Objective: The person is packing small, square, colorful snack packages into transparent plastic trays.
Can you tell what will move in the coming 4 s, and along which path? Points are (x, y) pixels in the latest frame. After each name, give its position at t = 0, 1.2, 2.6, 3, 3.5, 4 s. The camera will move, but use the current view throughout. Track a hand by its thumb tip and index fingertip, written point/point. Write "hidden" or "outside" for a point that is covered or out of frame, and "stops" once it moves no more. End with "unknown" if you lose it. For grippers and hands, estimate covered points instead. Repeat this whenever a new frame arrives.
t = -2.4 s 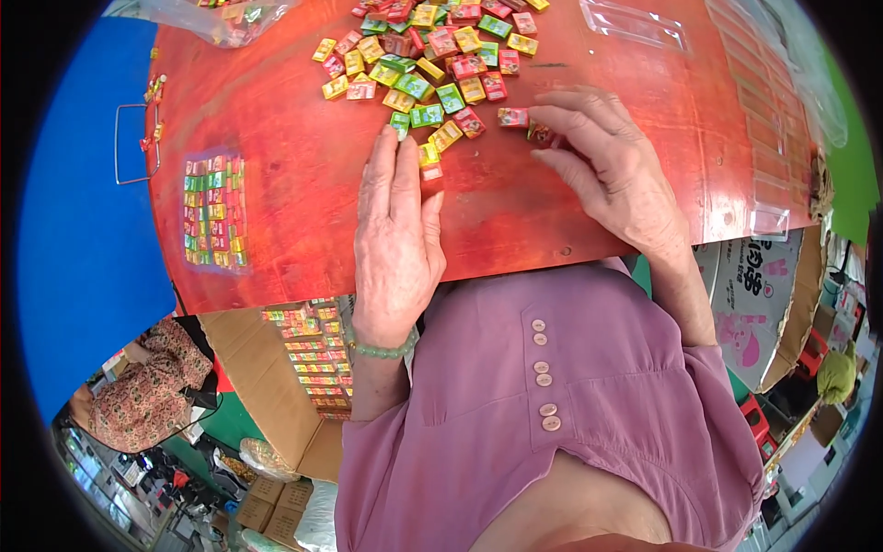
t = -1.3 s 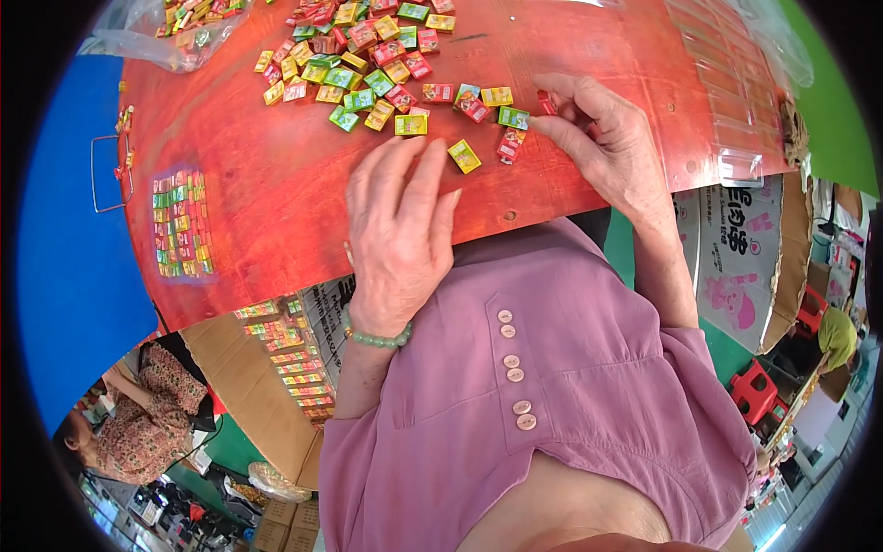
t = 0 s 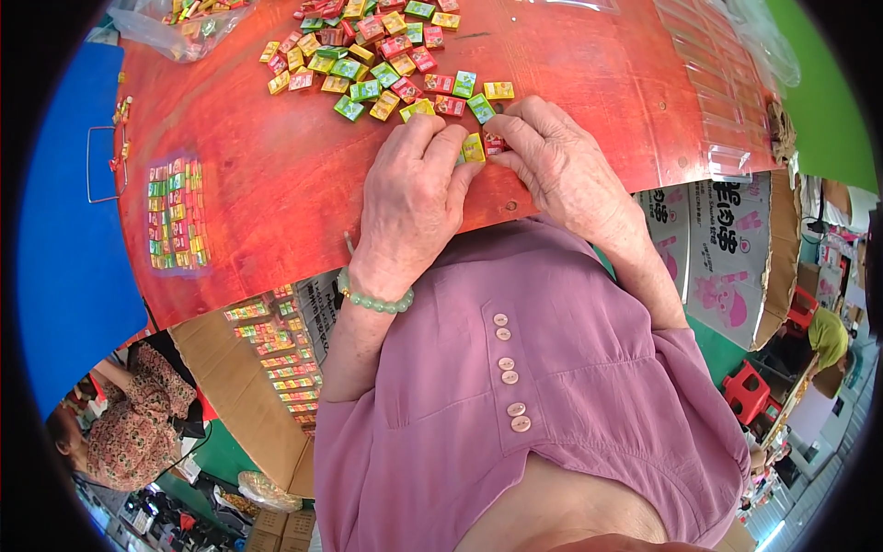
red snack packet: (494, 142) (492, 148) (493, 155) (492, 158) (475, 170) (474, 169)
green snack packet: hidden (455, 164) (508, 149) (505, 153) (490, 161) (490, 161)
green snack packet: (481, 108) (481, 108) (481, 108) (481, 108) (481, 108) (508, 107)
yellow snack packet: (498, 91) (498, 91) (498, 91) (498, 91) (498, 93) (528, 96)
left hand: (468, 164)/(460, 130) (475, 176)/(455, 127) (484, 173)/(483, 123) (491, 176)/(488, 132) (475, 185)/(468, 146) (479, 186)/(467, 144)
right hand: (500, 161)/(492, 126) (529, 147)/(515, 125) (535, 166)/(523, 126) (519, 172)/(511, 130) (509, 127)/(492, 82) (522, 122)/(508, 91)

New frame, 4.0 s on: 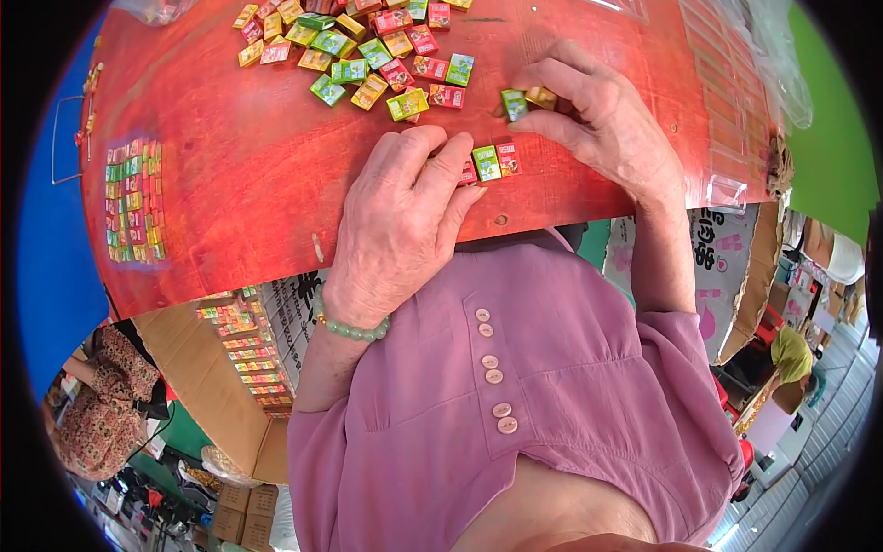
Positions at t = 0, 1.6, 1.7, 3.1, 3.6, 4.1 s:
yellow snack packet: (468, 153) (468, 153) (468, 153) (468, 153) (421, 183) (427, 188)
red snack packet: (468, 171) (454, 176) (449, 179) stops
yellow snack packet: (407, 103) (407, 103) (407, 103) (382, 121) (397, 113) (471, 101)
green snack packet: (487, 163) (472, 172) (467, 174) stops
red snack packet: (508, 159) (493, 168) (489, 169) hidden hidden (481, 176)
green snack packet: (515, 105) (515, 166) (510, 167) hidden hidden (503, 173)
yellow snack packet: (541, 97) (531, 165) (525, 165) hidden hidden (525, 171)
left hand: (470, 189)/(464, 142) (453, 197)/(450, 149) (450, 198)/(445, 151) (420, 207)/(395, 156) (429, 207)/(417, 153) (434, 201)/(430, 152)
right hand: (526, 123)/(517, 87) (519, 192)/(509, 144) (514, 193)/(505, 145) (396, 127)/(388, 107) (401, 119)/(394, 104) (477, 143)/(482, 113)

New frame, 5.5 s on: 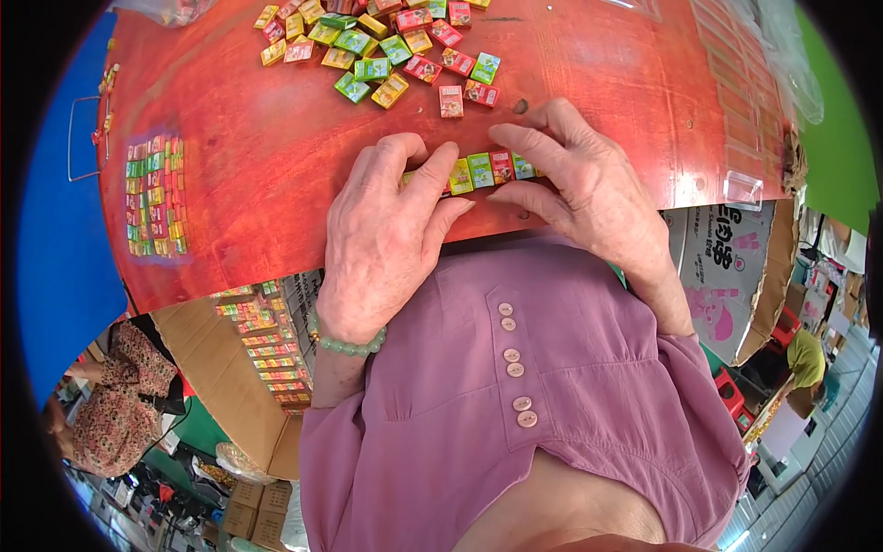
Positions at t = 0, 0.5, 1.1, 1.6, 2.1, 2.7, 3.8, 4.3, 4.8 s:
yellow snack packet: (459, 175) (460, 179) outside outside outside outside hidden hidden hidden
green snack packet: (480, 170) (476, 175) outside outside outside outside hidden hidden hidden
red snack packet: (502, 167) (567, 68) outside outside outside outside hidden hidden hidden
green snack packet: (521, 166) (586, 73) (634, 3) (617, 2) outside outside hidden hidden hidden
clear plastic tray: outside outside outside outside outside outside (636, 32) (272, 113) (152, 186)
left hand: (455, 203)/(447, 147) (453, 195)/(453, 154) (584, 1)/outside outside outside outside (600, 33)/(590, 19) (288, 161)/(240, 134) (188, 213)/(150, 204)
right hand: (505, 196)/(498, 132) (491, 195)/(491, 155) (611, 5)/outside (600, 5)/outside (612, 7)/outside (588, 24)/outside (647, 41)/(644, 8) (661, 60)/(651, 44) (651, 60)/(643, 52)

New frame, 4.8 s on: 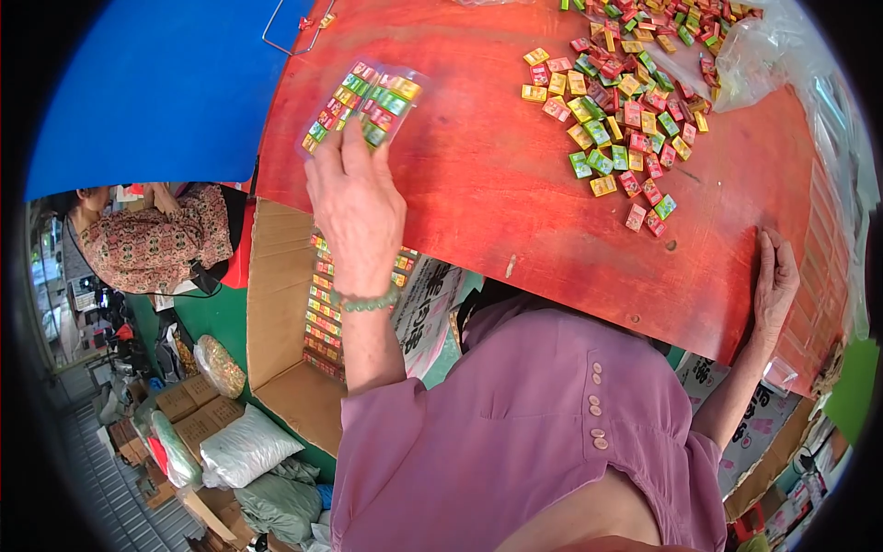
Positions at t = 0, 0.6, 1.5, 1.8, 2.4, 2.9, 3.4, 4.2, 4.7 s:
clear plastic tray: (389, 110) (373, 105) (366, 122) stops
bunch of clear plastic trays: (814, 276) (814, 276) (814, 276) (814, 276) (814, 276) (813, 267) (788, 221) (783, 235) (774, 277)
left hand: (385, 150)/(358, 117) (374, 130)/(342, 106) (374, 134)/(319, 103) (572, 177)/(579, 111) (583, 197)/(580, 139) unknown
right hand: (764, 241)/(762, 231) (763, 241)/(761, 235) (750, 231)/(752, 220) (673, 167)/(682, 130) (783, 163)/(784, 156) (803, 199)/(812, 181) (762, 140)/(775, 126) (772, 122)/(780, 123) (799, 257)/(803, 248)

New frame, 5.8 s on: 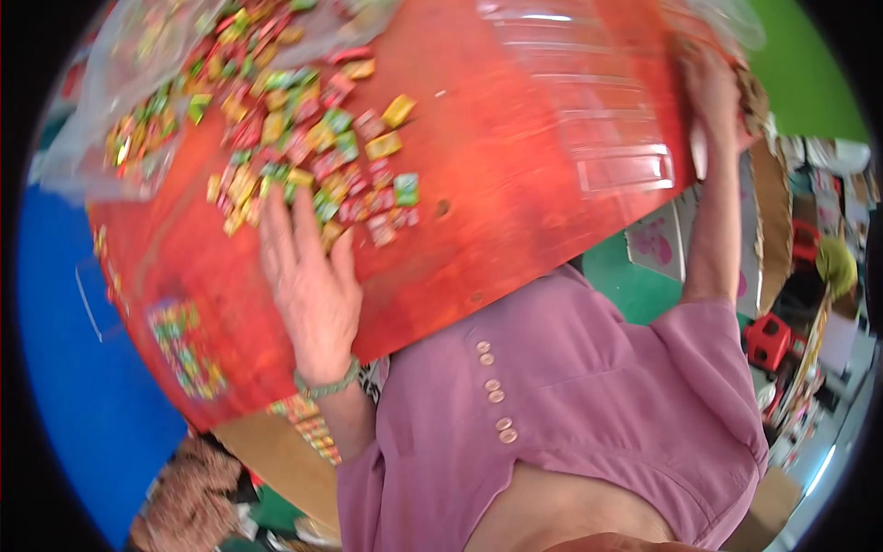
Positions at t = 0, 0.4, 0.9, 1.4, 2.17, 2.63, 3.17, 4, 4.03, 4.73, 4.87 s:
green snack packet: hidden hidden (353, 247) (364, 278) (380, 280) (378, 267) hidden hidden hidden (372, 293) (380, 295)
yellow snack packet: (341, 233) (341, 233) (362, 268) (393, 252) (393, 252) (393, 252) (393, 252) (399, 266) (400, 265) (388, 275) (387, 280)
green snack packet: hidden hidden (372, 242) (372, 242) (372, 242) (372, 242) (372, 242) (372, 242) (372, 242) (402, 273) (401, 279)
pink snack packet: (382, 232) (382, 232) (382, 232) (382, 232) (382, 232) (382, 232) (406, 241) (423, 237) (423, 237) (421, 253) (420, 256)
red snack packet: (404, 217) (404, 217) (404, 217) (404, 217) (404, 217) (404, 217) (418, 226) (439, 241) (439, 240) (437, 249) (436, 251)
green snack packet: (406, 189) (406, 189) (437, 216) (442, 226) (433, 216) (429, 211) hidden hidden hidden hidden hidden
left hand: (339, 232)/(299, 184) (353, 242)/(320, 198) (371, 273)/(332, 226) (378, 280)/(354, 265) (401, 280)/(364, 257) (403, 265)/(363, 248) (393, 267)/(373, 247) (381, 296)/(383, 259) (381, 295)/(383, 259) (393, 294)/(359, 270) (401, 291)/(370, 261)
right hand: (687, 55)/(689, 41) (560, 92)/(539, 67) (452, 206)/(435, 182) (455, 233)/(438, 207) (444, 233)/(430, 196) (423, 228)/(395, 194) (420, 239)/(405, 216) (428, 250)/(408, 215) (427, 251)/(407, 216) (425, 268)/(401, 244) (426, 273)/(397, 249)

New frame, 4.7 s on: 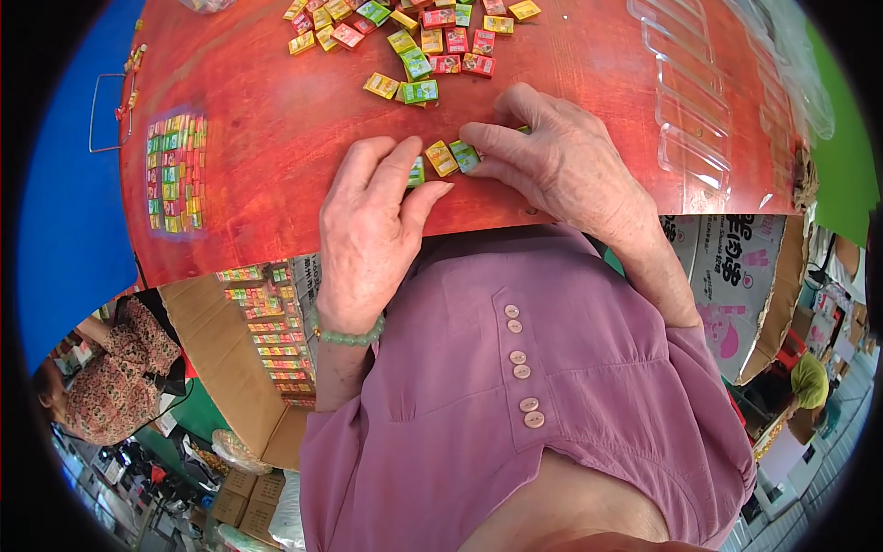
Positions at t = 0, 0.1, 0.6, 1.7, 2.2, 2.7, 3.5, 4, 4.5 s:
yellow snack packet: (441, 159) (438, 164) (448, 169) hidden hidden hidden hidden (442, 178) hidden
green snack packet: (421, 91) (421, 91) (421, 91) (403, 91) (419, 99) (558, 121) hidden hidden hidden
red snack packet: (479, 65) (479, 65) (479, 65) (479, 65) (479, 65) (479, 65) (473, 64) (549, 126) hidden
left hand: (436, 184)/(415, 140) (447, 183)/(431, 135) (459, 181)/(447, 141) (473, 183)/(467, 146) (472, 180)/(468, 144) (469, 180)/(465, 144) (467, 184)/(461, 147) (464, 195)/(451, 137) (458, 194)/(464, 145)
right hand: (482, 170)/(470, 133) (481, 175)/(464, 135) (509, 179)/(490, 134) (433, 102)/(425, 81) (442, 104)/(436, 83) (575, 126)/(561, 108) (474, 75)/(466, 48) (556, 138)/(549, 105) (530, 177)/(511, 126)

